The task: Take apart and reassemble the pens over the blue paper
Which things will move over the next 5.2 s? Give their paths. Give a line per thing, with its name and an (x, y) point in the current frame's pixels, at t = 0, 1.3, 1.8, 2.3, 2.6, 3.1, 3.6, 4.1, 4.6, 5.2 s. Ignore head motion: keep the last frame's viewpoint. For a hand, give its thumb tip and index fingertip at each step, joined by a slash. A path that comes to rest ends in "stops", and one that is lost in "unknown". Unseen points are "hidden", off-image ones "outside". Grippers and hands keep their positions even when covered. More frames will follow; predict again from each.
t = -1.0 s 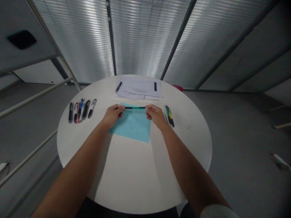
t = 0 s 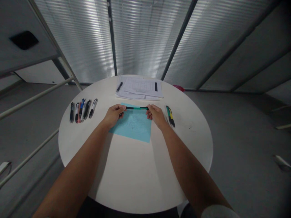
small conical pen tip: (125, 108) (125, 108) (125, 108) (125, 108) (125, 108) (124, 107) (122, 106) (120, 104) (120, 110) (119, 111)
left hand: (127, 108)/(125, 110) (127, 107)/(125, 110) (126, 108)/(124, 110) (126, 107)/(124, 109) (126, 107)/(124, 109) (125, 107)/(124, 108) (122, 106)/(121, 106) (124, 105)/(122, 106) (122, 112)/(122, 111) (120, 113)/(122, 111)
right hand: (148, 105)/(146, 109) (147, 107)/(146, 108) (146, 109)/(146, 107) (145, 109)/(146, 108) (145, 110)/(145, 108) (144, 109)/(143, 111) (145, 108)/(146, 110) (148, 105)/(147, 109) stops

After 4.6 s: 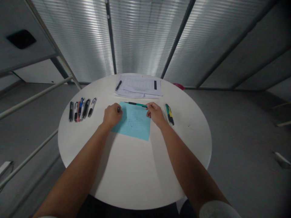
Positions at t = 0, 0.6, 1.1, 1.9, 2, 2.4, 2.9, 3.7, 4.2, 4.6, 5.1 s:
green pen barrel with black grip: (139, 105) (139, 105) (139, 106) (138, 106) (138, 106) (139, 105) (139, 105) (144, 102) (146, 104) (148, 103) (152, 103)
thin ink refill: (126, 102) (126, 104) (125, 105) (126, 104) (126, 104) (126, 104) (124, 102) (119, 101) stops
left hand: (121, 111)/(121, 109) (119, 112)/(121, 110) (121, 107)/(122, 104) (128, 108)/(126, 108) (128, 107)/(126, 108) (125, 105)/(122, 105) (122, 102)/(119, 103) (114, 102)/(111, 102) stops
right hand: (147, 104)/(147, 107) (147, 104)/(147, 108) (146, 105)/(146, 108) (147, 104)/(146, 107) (146, 104)/(146, 107) (147, 103)/(147, 107) (147, 102)/(147, 107) (153, 101)/(152, 104) (154, 99)/(154, 102) unknown

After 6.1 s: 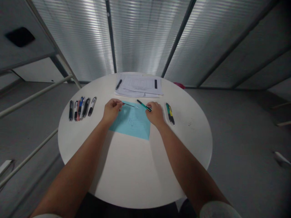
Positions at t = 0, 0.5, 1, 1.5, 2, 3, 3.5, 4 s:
thin ink refill: (127, 104) (132, 108) (134, 108) stops
left hand: (123, 103)/(121, 103) (128, 106)/(126, 106) (126, 108)/(125, 108) (118, 104)/(119, 102) (107, 100)/(108, 101) (108, 103)/(111, 102) stops
right hand: (149, 110)/(147, 106) (138, 112)/(137, 112) (141, 112)/(139, 110) (151, 106)/(149, 103) (153, 106)/(151, 103) (148, 110)/(144, 106) (147, 110)/(144, 107) (150, 107)/(146, 103)

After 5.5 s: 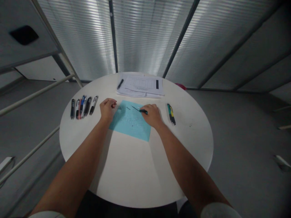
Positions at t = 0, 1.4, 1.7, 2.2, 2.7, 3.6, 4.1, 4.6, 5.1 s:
green pen barrel with black grip: (144, 111) (147, 112) (146, 112) (145, 113) (145, 114) (140, 111) (139, 111) (140, 111) (147, 104)
left hand: (114, 103)/(116, 103) (128, 110)/(130, 105) (133, 112)/(134, 111) (135, 113)/(135, 112) (135, 112)/(135, 112) (134, 110)/(132, 110) (134, 110)/(133, 110) (136, 110)/(136, 108) (125, 108)/(128, 104)
right hand: (143, 113)/(140, 110) (144, 109)/(141, 104) (142, 109)/(139, 104) (142, 111)/(137, 104) (141, 110)/(138, 104) (138, 110)/(135, 108) (139, 111)/(134, 107) (139, 110)/(135, 107) (148, 104)/(143, 100)

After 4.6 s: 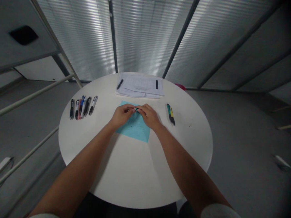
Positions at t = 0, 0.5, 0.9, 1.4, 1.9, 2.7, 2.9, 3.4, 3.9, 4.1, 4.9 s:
green pen barrel with black grip: (139, 111) (146, 104) (145, 107) (144, 108) (143, 111) stops
thin ink refill: (136, 110) (136, 110) (136, 110) (136, 110) (136, 110) (134, 109) (134, 110) (134, 110) (131, 105) (130, 104) (124, 101)
left hand: (135, 110)/(136, 108) (125, 108)/(128, 104) (122, 111)/(123, 107) (121, 110)/(123, 109) (120, 110)/(123, 108) (121, 111)/(123, 109) (121, 111)/(123, 109) (121, 111)/(123, 109) (129, 105)/(129, 109) (131, 104)/(131, 110) (125, 99)/(125, 102)
right hand: (139, 110)/(134, 107) (147, 105)/(143, 100) (145, 105)/(141, 102) (143, 107)/(140, 103) (141, 110)/(138, 105) (138, 113)/(135, 110) (138, 114)/(135, 110) (139, 113)/(136, 109) (138, 110)/(133, 105) (137, 111)/(132, 106) (138, 110)/(135, 109)

